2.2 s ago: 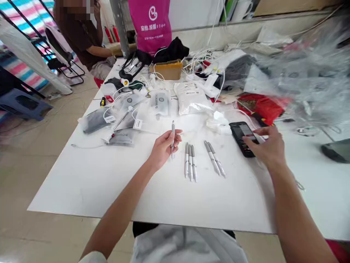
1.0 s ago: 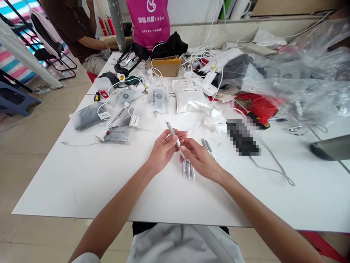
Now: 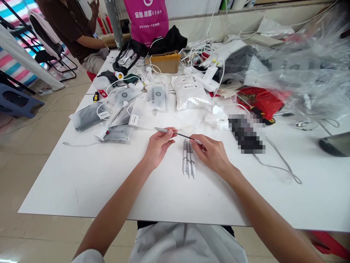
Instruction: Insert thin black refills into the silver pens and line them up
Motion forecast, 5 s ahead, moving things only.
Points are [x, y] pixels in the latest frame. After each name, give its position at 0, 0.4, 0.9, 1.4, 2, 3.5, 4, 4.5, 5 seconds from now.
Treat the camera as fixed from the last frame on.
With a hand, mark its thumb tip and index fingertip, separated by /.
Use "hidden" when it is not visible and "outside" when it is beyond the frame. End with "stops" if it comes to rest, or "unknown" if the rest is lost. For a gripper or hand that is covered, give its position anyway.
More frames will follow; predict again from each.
silver and white pen: [180, 135] [180, 136] [177, 133] [180, 135] [181, 139] [156, 128] [162, 129] [176, 133] [179, 136]
left hand: [173, 129]/[174, 130] [176, 132]/[177, 132] [172, 130]/[172, 132] [175, 132]/[175, 134] [183, 139]/[181, 138] [160, 127]/[162, 127] [166, 129]/[170, 129] [177, 134]/[181, 133] [181, 137]/[183, 138]
right hand: [193, 142]/[190, 141] [193, 142]/[189, 141] [195, 140]/[193, 138] [194, 142]/[192, 141] [191, 145]/[191, 142] [235, 135]/[258, 136] [232, 131]/[250, 128] stops

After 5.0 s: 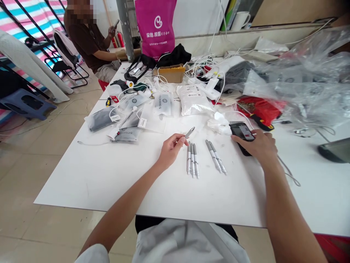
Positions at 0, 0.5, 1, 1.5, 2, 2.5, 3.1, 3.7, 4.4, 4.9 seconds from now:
silver and white pen: [185, 137] [177, 134] [183, 136] [185, 139] [187, 141] [188, 142] [189, 142] [194, 140] [196, 140] [201, 138]
left hand: [187, 138]/[188, 140] [178, 131]/[178, 134] [185, 135]/[184, 137] [185, 137]/[184, 137] [188, 139]/[189, 140] [188, 139]/[188, 138] [188, 140]/[189, 140] [182, 134]/[184, 133] [182, 134]/[183, 132] [188, 141]/[186, 138]
right hand: [233, 136]/[249, 133] [181, 151]/[186, 141] [185, 151]/[186, 149] [194, 146]/[188, 147] [191, 147]/[188, 148] [192, 145]/[190, 150] [194, 144]/[193, 151] [196, 141]/[197, 145] [202, 136]/[199, 140] [214, 132]/[203, 130]

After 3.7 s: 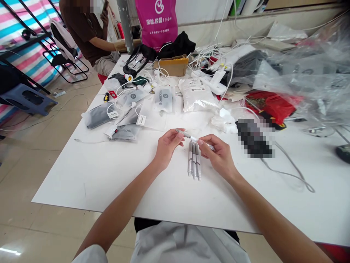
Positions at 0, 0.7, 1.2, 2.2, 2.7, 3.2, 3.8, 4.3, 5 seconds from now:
silver and white pen: [196, 140] [198, 140] [204, 138] [223, 140] [229, 140] [233, 133] [224, 156] [224, 157] hidden
silver and white pen: [190, 158] [190, 158] [190, 158] [190, 158] [190, 158] [190, 158] [183, 159] [193, 151] [198, 148]
left hand: [183, 133]/[186, 132] [182, 133]/[184, 130] [189, 140]/[187, 137] [182, 136]/[184, 135] [180, 135]/[182, 136] [193, 151]/[189, 142] [187, 152]/[188, 148] [189, 141]/[191, 140] [193, 143]/[190, 139]
right hand: [199, 141]/[199, 145] [205, 136]/[201, 140] [219, 132]/[207, 129] [241, 124]/[240, 138] [250, 125]/[249, 138] [259, 114]/[245, 129] [223, 172]/[222, 158] [225, 171]/[226, 156] [197, 145]/[193, 144]

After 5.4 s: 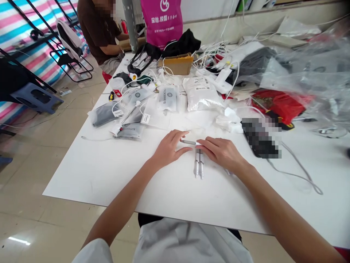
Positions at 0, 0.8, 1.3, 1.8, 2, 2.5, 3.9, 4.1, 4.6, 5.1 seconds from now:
silver and white pen: [197, 143] [200, 145] [196, 145] [195, 145] [194, 144] [194, 143] [194, 143] [194, 145] [204, 140] [201, 143]
left hand: [191, 148]/[189, 138] [191, 148]/[190, 144] [192, 149]/[190, 144] [193, 151]/[191, 145] [191, 147]/[189, 145] [189, 145]/[188, 143] [187, 144]/[186, 143] [189, 146]/[189, 144] [192, 148]/[196, 144] [196, 147]/[198, 148]
right hand: [199, 147]/[198, 145] [202, 145]/[202, 145] [198, 146]/[196, 144] [202, 146]/[197, 147] [204, 145]/[198, 145] [207, 143]/[200, 143] [207, 142]/[200, 143] [201, 146]/[195, 144] [209, 142]/[218, 127] [207, 146]/[213, 130]

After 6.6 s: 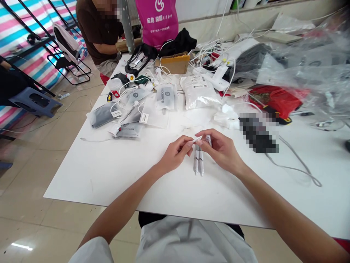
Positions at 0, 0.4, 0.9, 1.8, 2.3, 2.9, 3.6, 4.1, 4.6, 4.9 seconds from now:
silver and white pen: [197, 140] [191, 143] [189, 143] [197, 143] [197, 143] [196, 141] [195, 144] [217, 135] [202, 137] [202, 137]
left hand: [193, 143]/[194, 145] [191, 141]/[194, 145] [190, 141]/[189, 144] [195, 147]/[192, 149] [195, 146]/[192, 149] [195, 145]/[191, 147] [197, 147]/[191, 146] [186, 137]/[183, 139] [194, 144]/[189, 145] [194, 144]/[189, 145]
right hand: [197, 144]/[197, 139] [215, 127]/[216, 130] [220, 121]/[222, 131] [202, 139]/[202, 140] [200, 141]/[203, 141] [198, 143]/[200, 141] [193, 146]/[196, 144] [223, 121]/[215, 124] [222, 123]/[216, 129] [224, 122]/[217, 129]

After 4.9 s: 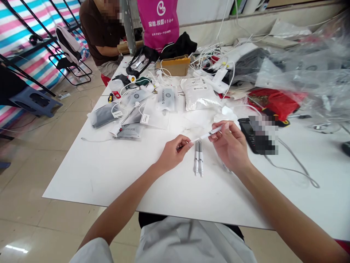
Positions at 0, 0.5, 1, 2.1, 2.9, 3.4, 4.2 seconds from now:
silver and white pen: [202, 137] [196, 139] [192, 141] [192, 144] [196, 139] [197, 139] [210, 129]
left hand: [194, 144]/[190, 146] [193, 146]/[196, 146] [191, 145]/[190, 139] [192, 150]/[190, 137] [186, 138]/[184, 135] [185, 137]/[184, 132] [190, 141]/[188, 132]
right hand: [224, 124]/[217, 130] [205, 135]/[203, 134] [197, 141]/[198, 138] [196, 147]/[192, 145] [200, 142]/[196, 140] [200, 141]/[196, 143] [223, 122]/[218, 128]

